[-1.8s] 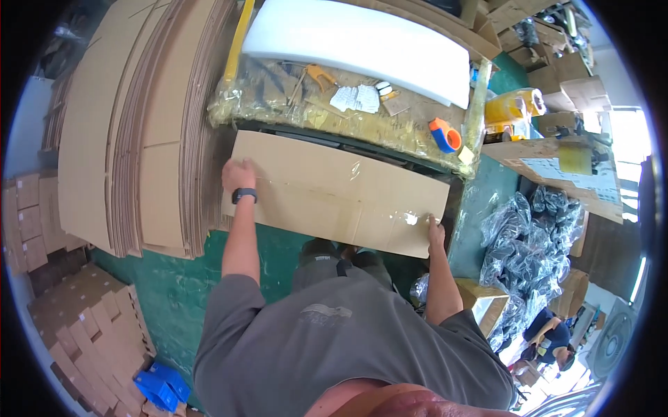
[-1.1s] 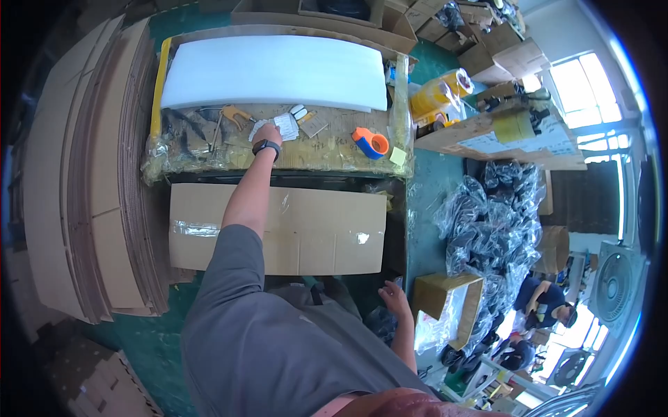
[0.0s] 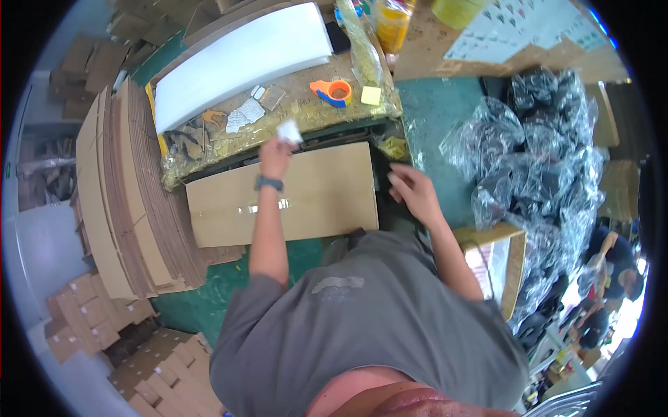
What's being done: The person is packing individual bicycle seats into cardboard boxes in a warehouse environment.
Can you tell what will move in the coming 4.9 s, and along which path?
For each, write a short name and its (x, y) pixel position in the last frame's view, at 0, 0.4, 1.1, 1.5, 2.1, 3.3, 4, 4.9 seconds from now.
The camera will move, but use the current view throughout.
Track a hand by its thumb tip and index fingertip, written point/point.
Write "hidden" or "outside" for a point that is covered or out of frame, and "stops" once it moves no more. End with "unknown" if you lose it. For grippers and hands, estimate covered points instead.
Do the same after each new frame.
long sealed cardboard box: (288, 196) (288, 196) (288, 196) (288, 196) (288, 196) (293, 198) (291, 195) (228, 306)
white adhesive label: (289, 132) (333, 220) (371, 200) (366, 218) (346, 209) (374, 159) hidden hidden
left hand: (285, 142)/(291, 145) (331, 225)/(337, 225) (362, 216)/(362, 208) (365, 229)/(373, 230) (349, 216)/(350, 216) (335, 211)/(330, 185) (201, 204)/(204, 214) (214, 347)/(227, 345)
right hand: (392, 179)/(390, 169) (347, 205)/(343, 208) (373, 221)/(378, 224) (374, 235)/(382, 230) (360, 220)/(365, 212) (369, 157)/(367, 160) (380, 170)/(394, 183) (176, 292)/(170, 280)

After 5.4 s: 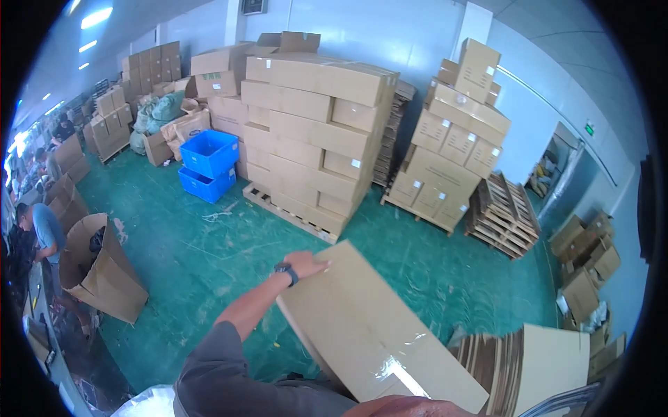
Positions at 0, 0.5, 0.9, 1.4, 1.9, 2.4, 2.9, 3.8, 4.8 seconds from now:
long sealed cardboard box: (376, 339) (379, 75) (336, 41) (314, 46) (320, 48) (322, 48) (328, 49) (291, 39) hidden
white adhesive label: hidden hidden (375, 39) (337, 44) hidden hidden hidden hidden hidden
left hand: (332, 263)/(311, 263) (326, 13)/outside (267, 71)/(263, 57) (278, 52)/(275, 45) (266, 54)/(266, 50) (265, 60)/(265, 58) (264, 60)/(264, 59) (260, 60)/(259, 57) (463, 289)/(485, 284)
right hand: (493, 321)/(485, 304) (425, 107)/(414, 104) (368, 47)/(376, 54) (314, 46)/(330, 34) (340, 45)/(340, 30) (327, 46)/(327, 36) (340, 46)/(337, 37) (287, 62)/(289, 57) (280, 302)/(271, 315)

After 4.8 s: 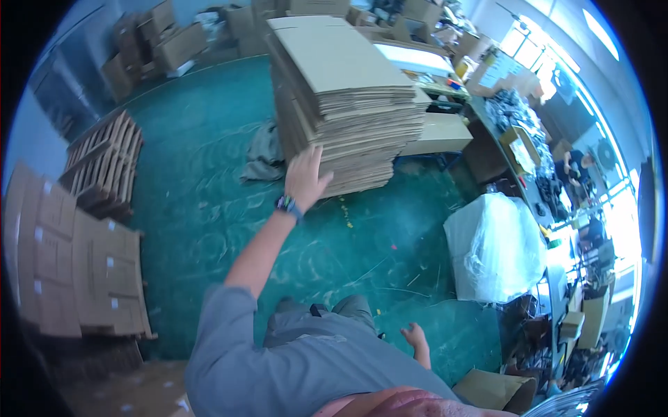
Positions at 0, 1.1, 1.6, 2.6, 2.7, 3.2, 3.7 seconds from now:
long folding cardboard carton: (334, 52) (391, 78) (448, 81) (489, 101) (489, 93) (477, 82) (472, 84)
left hand: (337, 175)/(327, 146) (412, 161)/(408, 146) (443, 151)/(440, 142) (467, 130)/(455, 132) (471, 127)/(458, 124) (444, 110)/(432, 95) (462, 114)/(444, 111)
right hand: (401, 333)/(411, 326) (434, 98)/(424, 97) (482, 90)/(477, 89) (488, 98)/(486, 99) (485, 92)/(485, 92) (487, 92)/(486, 96) (484, 97)/(483, 90)

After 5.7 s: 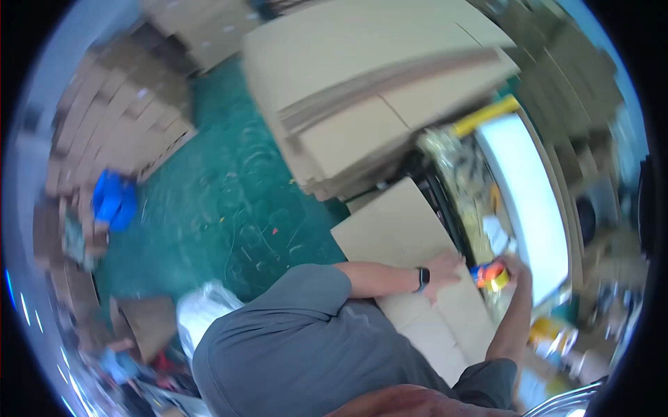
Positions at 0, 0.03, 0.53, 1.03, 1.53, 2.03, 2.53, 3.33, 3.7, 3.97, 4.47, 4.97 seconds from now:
long folding cardboard carton: (417, 276) (418, 279) (437, 294) (438, 272) (424, 274) (429, 291) (442, 303) (418, 277) (405, 274) (391, 268) (415, 282) (443, 282)
orange and blue tape dispenser: (491, 275) (491, 278) (391, 336) (410, 287) (404, 244) (473, 348) (473, 361) (519, 297) stops
yellow square of backing paper: (507, 327) (507, 327) (507, 327) (507, 327) (507, 327) (507, 327) (507, 327) (492, 324) (490, 332) (458, 330) hidden hidden
left hand: (433, 305)/(460, 282) (435, 302)/(460, 279) (438, 297)/(463, 273) (405, 268)/(419, 256) (370, 190)/(364, 187) (407, 209)/(392, 190) (461, 307)/(465, 283) (375, 203)/(356, 178) (370, 197)/(350, 173) (367, 187)/(347, 164) (359, 177)/(346, 165) (312, 139)/(340, 154)
right hand: (491, 264)/(487, 268) (494, 265)/(490, 271) (384, 336)/(393, 335) (391, 314)/(413, 294) (400, 258)/(405, 240) (467, 359)/(472, 347) (471, 367)/(475, 359) (488, 330)/(493, 325) (487, 334)/(486, 335) (453, 335)/(459, 336) (480, 348)/(468, 338) (450, 403)/(451, 392)

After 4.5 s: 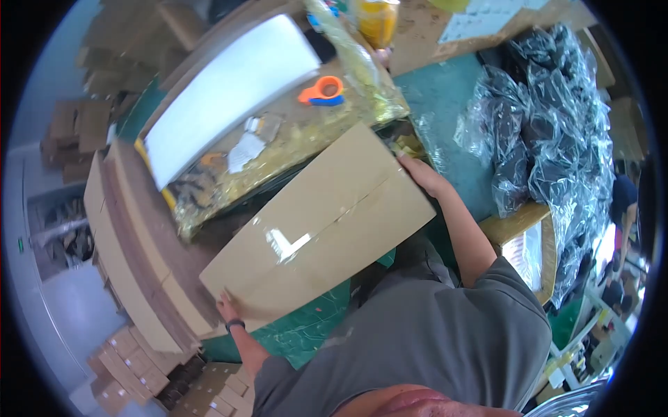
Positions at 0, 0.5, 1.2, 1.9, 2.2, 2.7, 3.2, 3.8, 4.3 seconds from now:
long folding cardboard carton: (318, 229) (301, 216) (328, 202) (340, 219) stops
black bicycle seat in plastic bag: hidden hidden (504, 122) (399, 141) (310, 196) (283, 223) (269, 232) stops
black bicycle seat in plastic bag: hidden hidden hidden (515, 160) (487, 164) (354, 232) (304, 227) (297, 226) (297, 226)
black bicycle seat in plastic bag: hidden hidden hidden hidden hidden hidden (502, 152) (516, 158) (545, 153)
left hand: (219, 291)/(217, 292) (193, 329)/(199, 312) (268, 273)/(276, 267) (444, 166)/(430, 157) (365, 216)/(353, 209) (292, 243)/(289, 239) (286, 252)/(277, 244) (465, 195)/(471, 180) (485, 136)/(484, 132)
right hand: (399, 150)/(392, 160) (488, 195)/(472, 188) (494, 141)/(503, 144) (496, 176)/(506, 154) (484, 146)/(500, 137) (332, 192)/(346, 178) (313, 204)/(304, 196) (508, 175)/(515, 159) (538, 179)/(546, 153)

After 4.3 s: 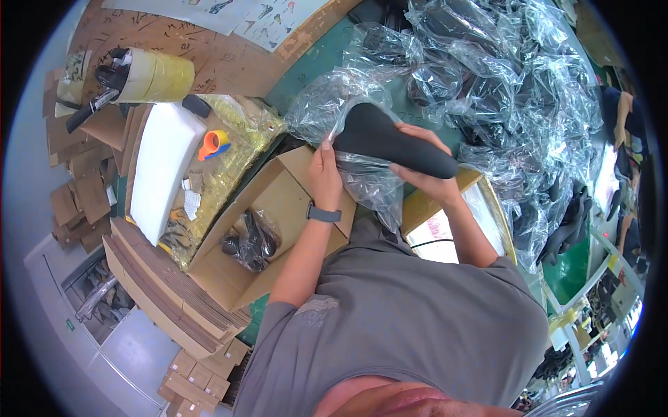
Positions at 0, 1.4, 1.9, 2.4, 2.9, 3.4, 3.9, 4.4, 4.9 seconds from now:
black bicycle seat in plastic bag: (386, 141) (363, 133) (363, 133) (387, 129) (318, 185) (261, 231) (272, 234) hidden hidden
black bicycle seat in plastic bag: (386, 47) (356, 57) (300, 177) (236, 247) (270, 221) (269, 220) (246, 233) hidden hidden
empty clear plastic bag: (324, 102) (324, 102) (324, 102) (324, 102) (324, 102) (324, 102) (335, 116) (382, 213) (418, 290)
left hand: (324, 142)/(332, 131) (378, 145)/(368, 134) (320, 210)/(316, 186) (270, 269)/(265, 256) (293, 221)/(285, 224) (287, 236)/(271, 238) (283, 181)/(269, 161) (372, 176)/(370, 173) (413, 285)/(413, 285)
right hand: (395, 170)/(401, 133) (371, 43)/(376, 34) (335, 155)/(347, 102) (376, 154)/(409, 135) (333, 236)/(331, 207) (257, 240)/(250, 239) (317, 143)/(315, 137) (425, 218)/(442, 148) (459, 292)/(481, 279)

